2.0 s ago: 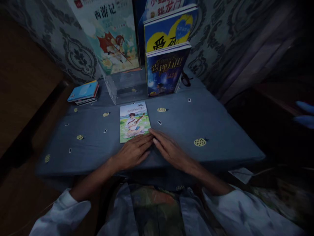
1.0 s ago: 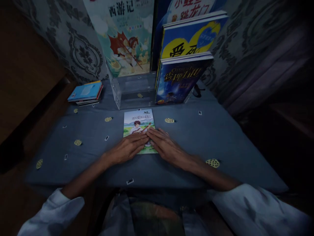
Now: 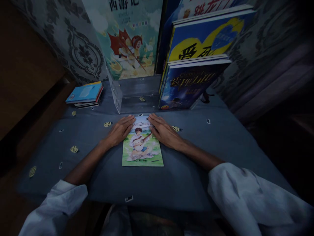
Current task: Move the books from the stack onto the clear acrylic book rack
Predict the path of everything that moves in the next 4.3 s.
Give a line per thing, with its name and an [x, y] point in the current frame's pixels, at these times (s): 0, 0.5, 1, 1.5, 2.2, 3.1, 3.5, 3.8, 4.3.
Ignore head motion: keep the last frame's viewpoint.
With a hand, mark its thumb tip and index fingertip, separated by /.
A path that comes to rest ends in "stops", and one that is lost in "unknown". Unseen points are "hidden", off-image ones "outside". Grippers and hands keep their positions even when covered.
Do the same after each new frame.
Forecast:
left hand: [133, 126]/[137, 119] [130, 130]/[133, 122] [129, 140]/[132, 130] [130, 157]/[136, 146] [125, 129]/[127, 115] [127, 128]/[130, 119] [123, 153]/[130, 142] [123, 161]/[131, 150] [143, 138]/[147, 130]
right hand: [149, 127]/[145, 118] [151, 132]/[147, 122] [153, 145]/[147, 131] [154, 160]/[149, 144] [130, 133]/[124, 125] [149, 126]/[144, 119] stops

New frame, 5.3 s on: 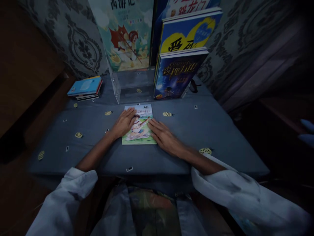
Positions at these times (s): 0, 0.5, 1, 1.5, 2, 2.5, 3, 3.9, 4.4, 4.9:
green book with boy playing guitar on cover: [139, 124] [139, 124] [138, 125] [139, 125] [135, 115] [131, 86] [124, 57] [125, 60] stops
left hand: [135, 118]/[137, 111] [141, 140]/[145, 126] [130, 118]/[125, 109] [131, 122]/[131, 114] [121, 113]/[122, 102] [117, 99]/[120, 91] [109, 72]/[112, 65] [104, 54]/[107, 65] [109, 61]/[109, 64] [109, 63]/[109, 63]
right hand: [151, 134]/[144, 124] [151, 146]/[143, 138] [149, 137]/[145, 128] [152, 133]/[149, 120] [150, 114]/[149, 104] [152, 94]/[147, 86] [145, 62]/[139, 58] [141, 70]/[141, 53] [142, 72]/[140, 56] [142, 70]/[140, 59]

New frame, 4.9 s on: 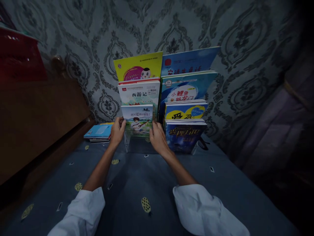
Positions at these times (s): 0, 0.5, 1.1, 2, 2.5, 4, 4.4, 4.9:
light blue book with girl on cover: [98, 131] [98, 131] [98, 131] [100, 131] [99, 132] [139, 194] [141, 192] [143, 191]
left hand: [124, 121]/[125, 120] [124, 124]/[124, 127] [108, 137]/[105, 132] [103, 139]/[102, 138] [99, 141]/[101, 136] [116, 229]/[138, 215] [118, 223]/[139, 206] [129, 176]/[131, 165]
right hand: [151, 129]/[149, 120] [151, 131]/[149, 121] [147, 169]/[141, 155] [145, 183]/[138, 175] [145, 183]/[138, 176] [155, 197]/[146, 188] [160, 204]/[150, 199] [155, 191]/[148, 186]

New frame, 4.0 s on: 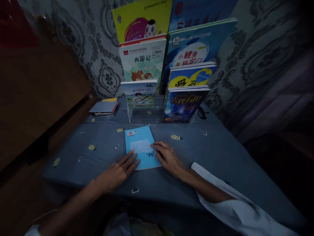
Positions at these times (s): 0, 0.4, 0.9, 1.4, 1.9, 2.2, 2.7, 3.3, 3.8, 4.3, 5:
left hand: [125, 170]/[141, 161] [126, 167]/[142, 156] [133, 139]/[134, 132] [147, 135]/[150, 129] [148, 131]/[154, 128] [144, 129]/[150, 124] [150, 135]/[154, 131] [161, 169]/[168, 163] [154, 158]/[163, 152] [135, 130]/[138, 125] [134, 131]/[138, 125]
right hand: [155, 151]/[148, 146] [159, 155]/[151, 152] [155, 147]/[149, 145] [155, 146]/[148, 142] [152, 138]/[148, 133] [151, 133]/[147, 128] [156, 130]/[150, 123] [154, 131]/[149, 127] [153, 133]/[149, 129] [151, 134]/[148, 129] [127, 171]/[121, 162]

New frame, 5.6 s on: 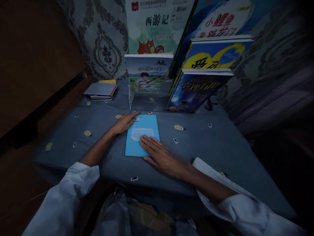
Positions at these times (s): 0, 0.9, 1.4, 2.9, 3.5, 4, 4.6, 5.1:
light blue book with girl on cover: [143, 134] [145, 144] [148, 174] [154, 133] stops
left hand: [136, 119]/[140, 113] [142, 134]/[144, 120] [147, 158]/[152, 138] [147, 129]/[144, 119] [157, 124]/[157, 116] [163, 124]/[168, 117] [166, 124]/[169, 117] [167, 136]/[169, 123]
right hand: [143, 158]/[136, 142] [146, 180]/[140, 153] [160, 194]/[144, 180] [160, 133]/[158, 124] [161, 132]/[158, 124] [164, 131]/[161, 120] [166, 129]/[163, 117] [172, 122]/[171, 113]

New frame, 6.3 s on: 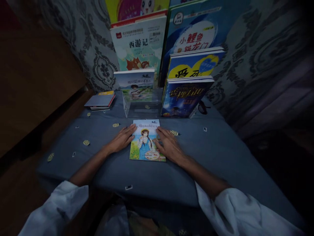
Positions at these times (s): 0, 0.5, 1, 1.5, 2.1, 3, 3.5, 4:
left hand: [135, 137]/[138, 128] [132, 163]/[138, 150] [132, 160]/[139, 150] [132, 161]/[138, 150] [138, 151]/[138, 138] [138, 140]/[141, 131] [132, 170]/[140, 158] [138, 136]/[140, 128]
right hand: [154, 139]/[153, 130] [142, 152]/[132, 144] [139, 129]/[136, 122] [153, 136]/[151, 125] [155, 159]/[154, 139] stops

